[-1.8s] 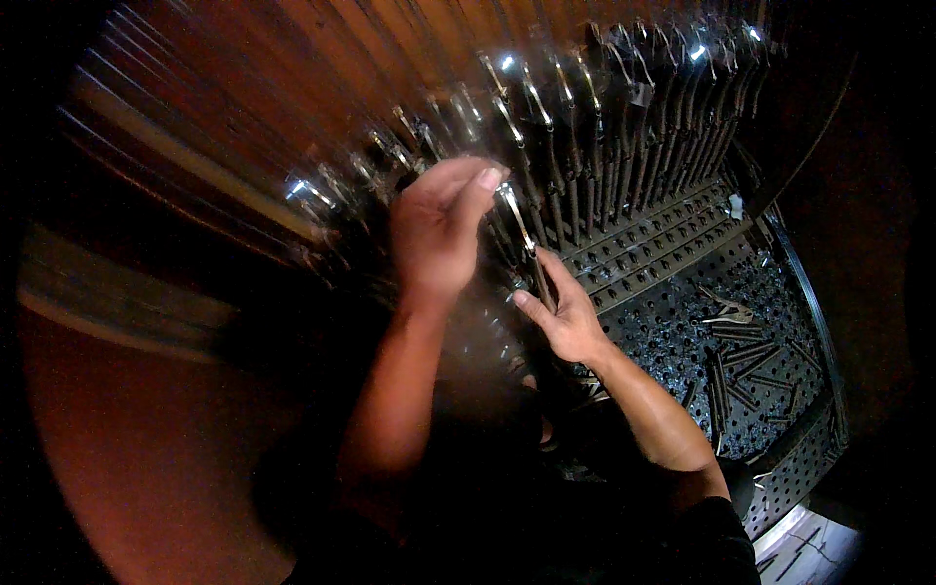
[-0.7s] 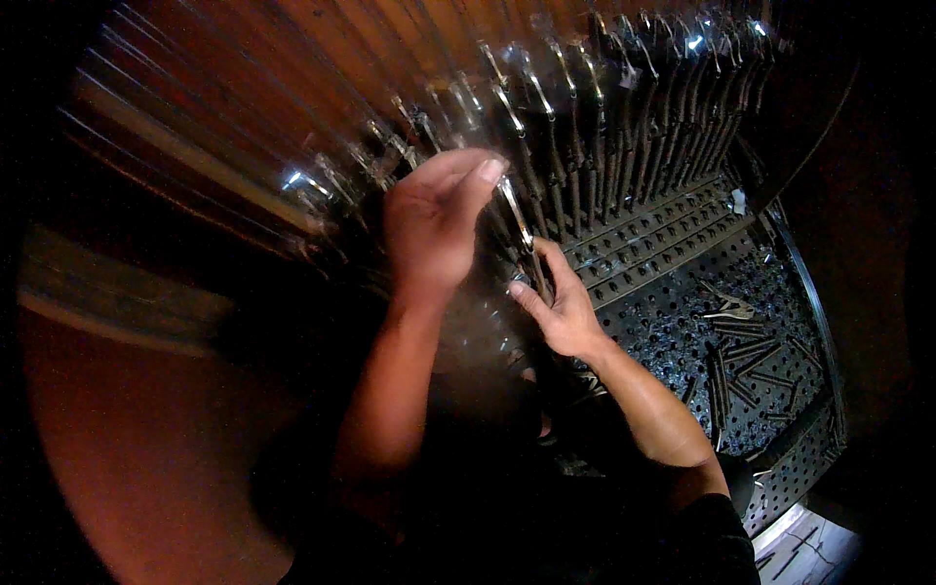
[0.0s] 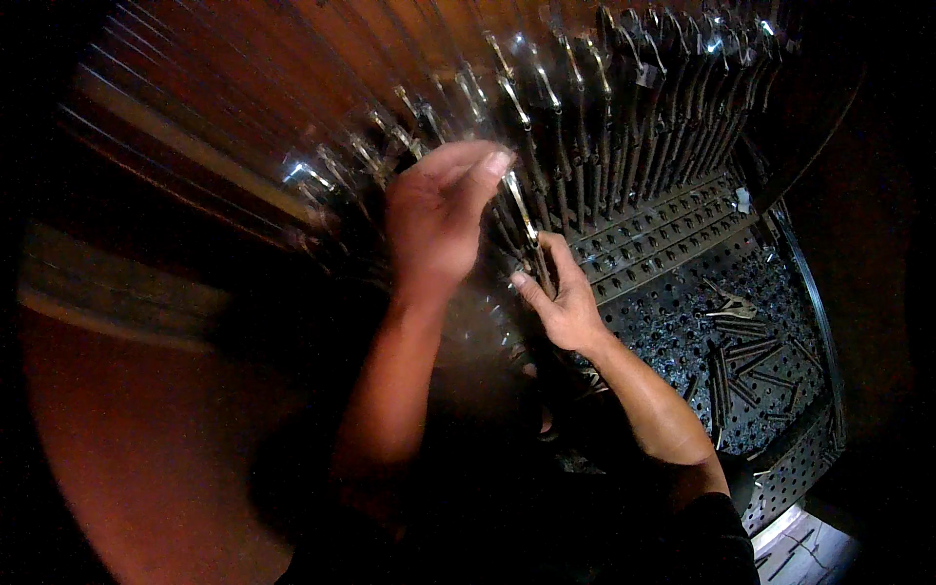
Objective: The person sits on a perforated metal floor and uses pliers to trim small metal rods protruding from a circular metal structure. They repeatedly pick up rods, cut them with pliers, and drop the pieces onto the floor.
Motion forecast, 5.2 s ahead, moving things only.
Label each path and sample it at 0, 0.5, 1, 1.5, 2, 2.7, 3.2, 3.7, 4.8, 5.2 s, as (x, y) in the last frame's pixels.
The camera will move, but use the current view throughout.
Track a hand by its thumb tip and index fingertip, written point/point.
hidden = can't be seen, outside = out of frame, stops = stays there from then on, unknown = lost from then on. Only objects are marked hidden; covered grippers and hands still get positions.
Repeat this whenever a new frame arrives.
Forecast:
silver locking pliers: (531, 233) (533, 233) (536, 235) (533, 234) (525, 233) (525, 233) (497, 232) (497, 230) (520, 237) (516, 229)
left hand: (494, 155)/(497, 154) (496, 156)/(503, 155) (500, 158)/(507, 157) (496, 157)/(505, 158) (558, 246)/(528, 216) (548, 244)/(527, 219) (514, 229)/(511, 206) (519, 228)/(518, 211) (544, 233)/(518, 216) (546, 228)/(510, 218)
right hand: (518, 276)/(534, 239) (517, 277)/(530, 242) (524, 277)/(529, 237) (528, 278)/(531, 235) (527, 282)/(533, 245) (502, 273)/(517, 218) (528, 290)/(525, 265) (529, 286)/(527, 278) (507, 252)/(516, 213) (507, 243)/(516, 222)

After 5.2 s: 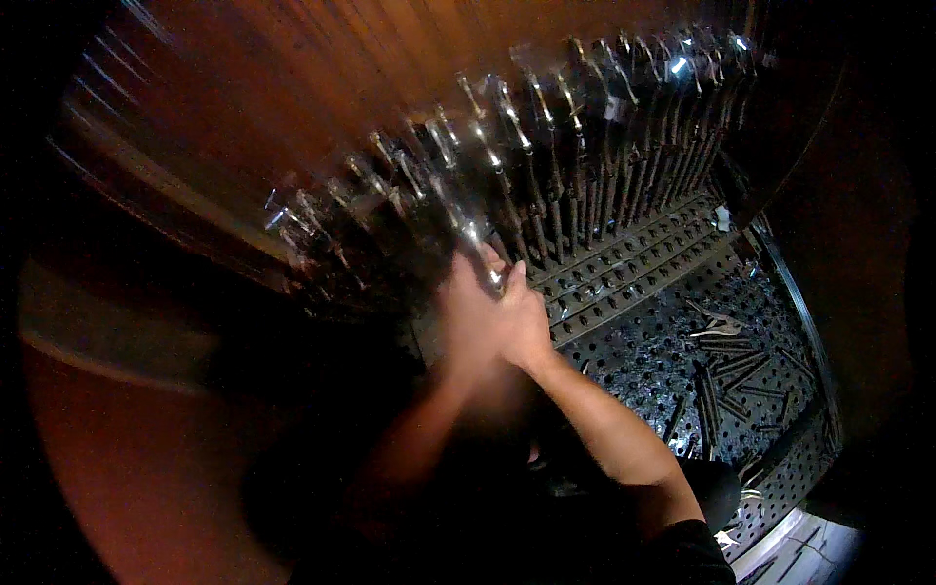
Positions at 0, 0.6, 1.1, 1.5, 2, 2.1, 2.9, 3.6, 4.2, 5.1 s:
silver locking pliers: (490, 269) (487, 231) (468, 211) hidden hidden hidden hidden hidden hidden hidden
left hand: (519, 268)/(484, 259) (511, 250)/(478, 222) (514, 258)/(469, 223) (493, 341)/(478, 316) (481, 401)/(474, 384) (485, 401)/(478, 385) (496, 377)/(508, 349) (482, 362)/(514, 324) (541, 318)/(551, 285) (502, 340)/(532, 307)
right hand: (482, 283)/(491, 261) (564, 380)/(576, 380) (557, 405)/(570, 402) (559, 426)/(566, 430) (552, 431)/(559, 426) (557, 423)/(564, 422) (630, 560)/(600, 556) unknown

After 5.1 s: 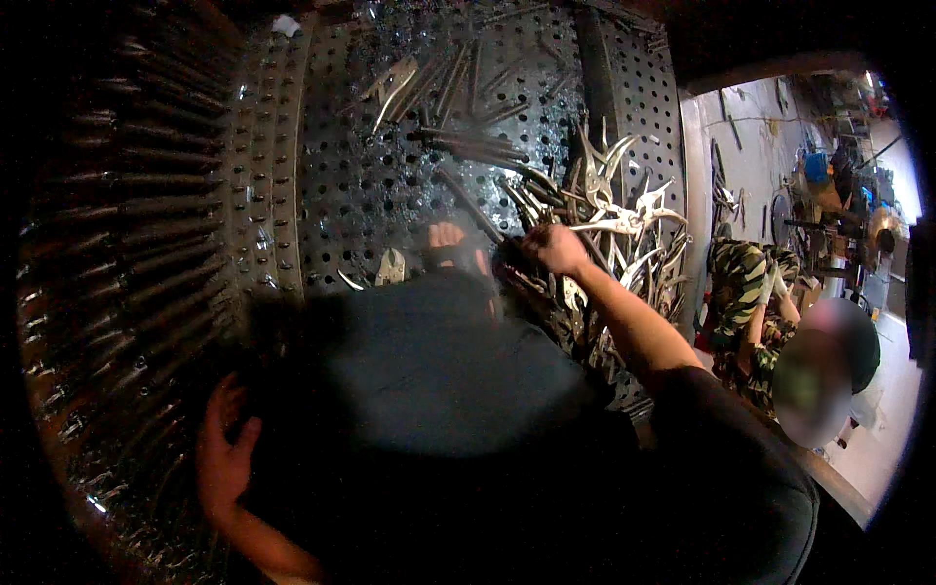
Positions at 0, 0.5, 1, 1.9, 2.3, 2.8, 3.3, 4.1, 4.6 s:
curved-jaw silver locking pliers: (389, 272) (389, 272) (389, 272) (389, 272) hidden hidden hidden (236, 254) (229, 299)
dark coil spring: (524, 252) (504, 271) (483, 226) (398, 222) (397, 211) (380, 236) hidden hidden hidden
left hand: (253, 425)/(227, 377) (252, 429)/(227, 380) (257, 435)/(229, 383) (268, 416)/(240, 381) (269, 389)/(239, 356) (265, 396)/(237, 355) (275, 411)/(240, 361) (216, 482)/(195, 387) (183, 435)/(220, 421)
right hand: (535, 246)/(536, 238) (510, 277)/(517, 280) (485, 244)/(503, 232) (370, 214)/(389, 222) (372, 207)/(387, 210) (394, 228)/(410, 225) (391, 222)/(409, 214) (296, 424)/(312, 391) (253, 464)/(241, 421)

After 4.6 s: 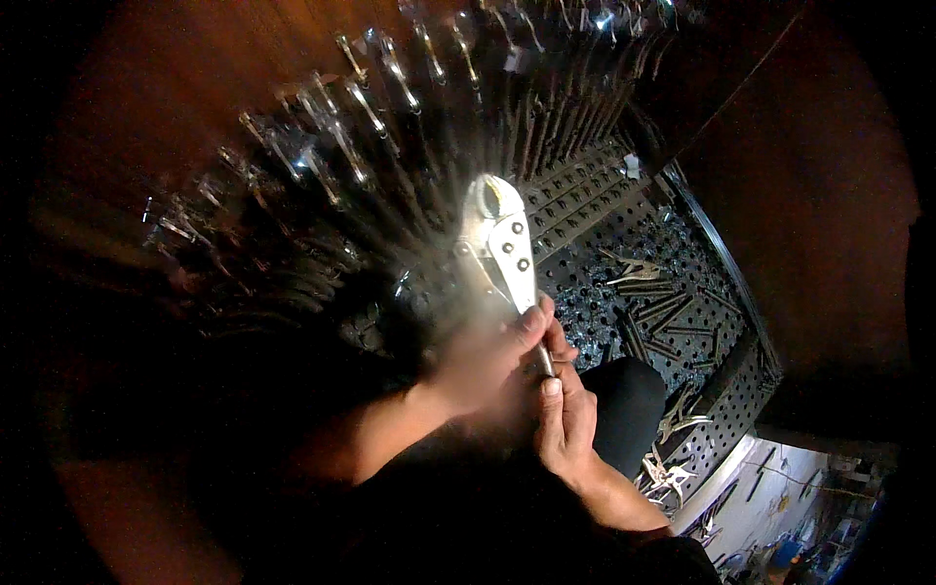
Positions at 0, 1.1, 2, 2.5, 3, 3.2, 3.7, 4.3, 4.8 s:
curved-jaw silver locking pliers: (507, 263) (530, 252) (478, 275) (406, 353) (396, 372) (418, 347) (429, 323) (479, 325) (486, 319)
left hand: (537, 300)/(550, 325) (541, 332)/(530, 317) (516, 298)/(513, 324) (483, 404)/(487, 385) (492, 417)/(499, 395) (487, 386)/(483, 367) (481, 356)/(473, 336) (493, 360)/(489, 335) (499, 359)/(503, 344)
right hand: (552, 364)/(534, 336) (549, 371)/(564, 384) (509, 389)/(501, 383) (474, 441)/(493, 432) (490, 451)/(506, 438) (575, 434)/(580, 395) (533, 391)/(536, 380) (545, 374)/(553, 351) (582, 358)/(613, 339)

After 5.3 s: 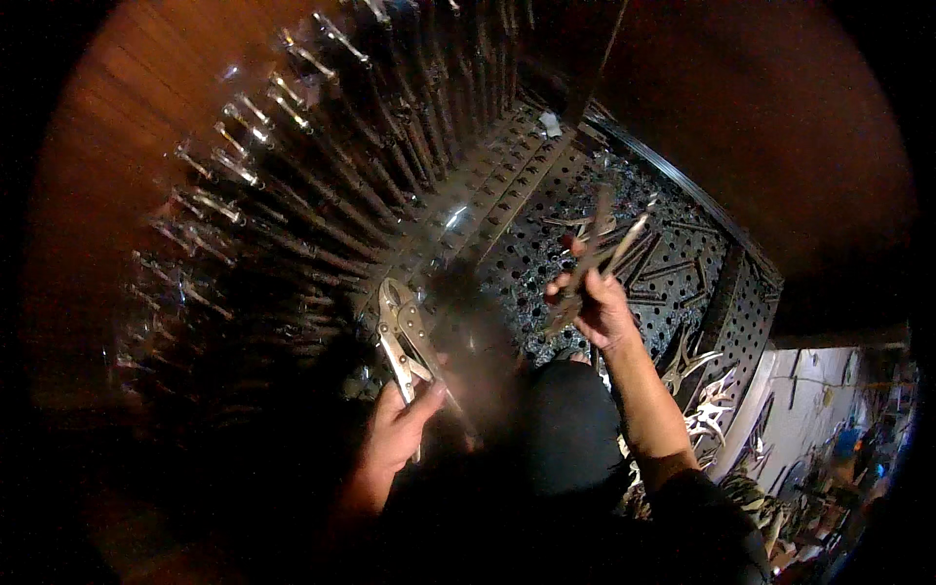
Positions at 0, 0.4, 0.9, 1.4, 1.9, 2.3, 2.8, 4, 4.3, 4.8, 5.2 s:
curved-jaw silver locking pliers: (411, 351) (408, 347) (420, 351) (427, 348) (392, 336) (378, 326) (408, 304) (361, 256) (361, 254) (357, 257) (350, 269)
long-nose locking pliers with ring screw: (592, 263) (510, 284) (476, 300) (482, 312) (504, 306) (501, 346) hidden hidden hidden hidden hidden
left hand: (438, 387)/(437, 361) (436, 389)/(432, 355) (441, 394)/(440, 369) (435, 396)/(429, 367) (402, 363)/(419, 337) (343, 344)/(391, 314) (433, 322)/(387, 282) (248, 221)/(221, 204) (239, 208)/(227, 190) (236, 207)/(234, 194) (243, 220)/(246, 208)
right hand: (594, 273)/(568, 246) (520, 293)/(494, 266) (492, 318)/(473, 293) (526, 312)/(469, 292) (526, 331)/(507, 308) (504, 345)/(496, 335) (437, 368)/(397, 263) (378, 307)/(352, 256) (380, 306)/(356, 261) (370, 303)/(355, 268) (355, 307)/(347, 280)

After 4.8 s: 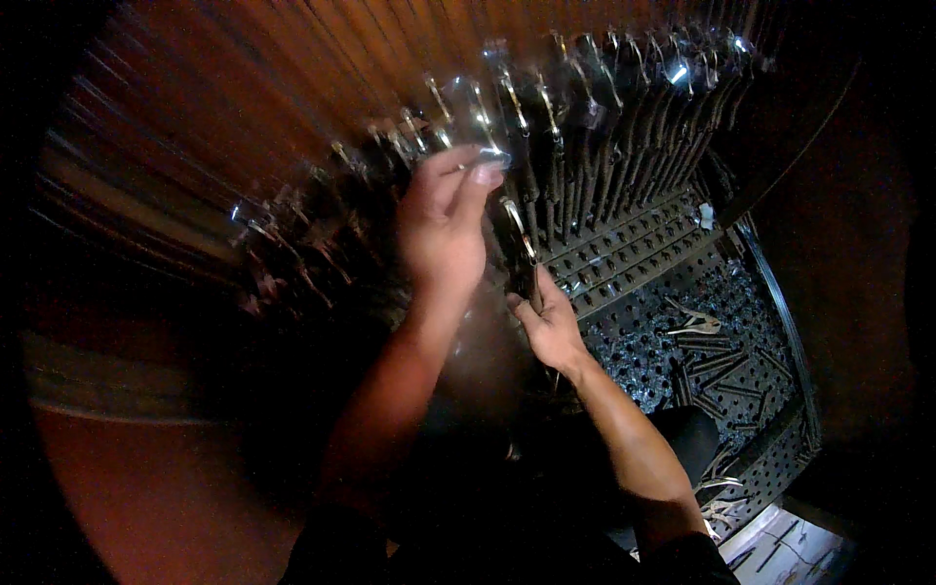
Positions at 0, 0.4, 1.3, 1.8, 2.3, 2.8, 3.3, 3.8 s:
left hand: (477, 169)/(473, 155) (481, 184)/(483, 175) (477, 191)/(485, 185) (482, 192)/(486, 183) (485, 191)/(490, 185) (490, 192)/(493, 188) stops
right hand: (517, 299)/(518, 264) (505, 296)/(509, 271) (493, 292)/(505, 262) (500, 286)/(514, 263) (500, 281)/(507, 262) (501, 277)/(511, 256) (504, 279)/(512, 257) (513, 295)/(515, 276)

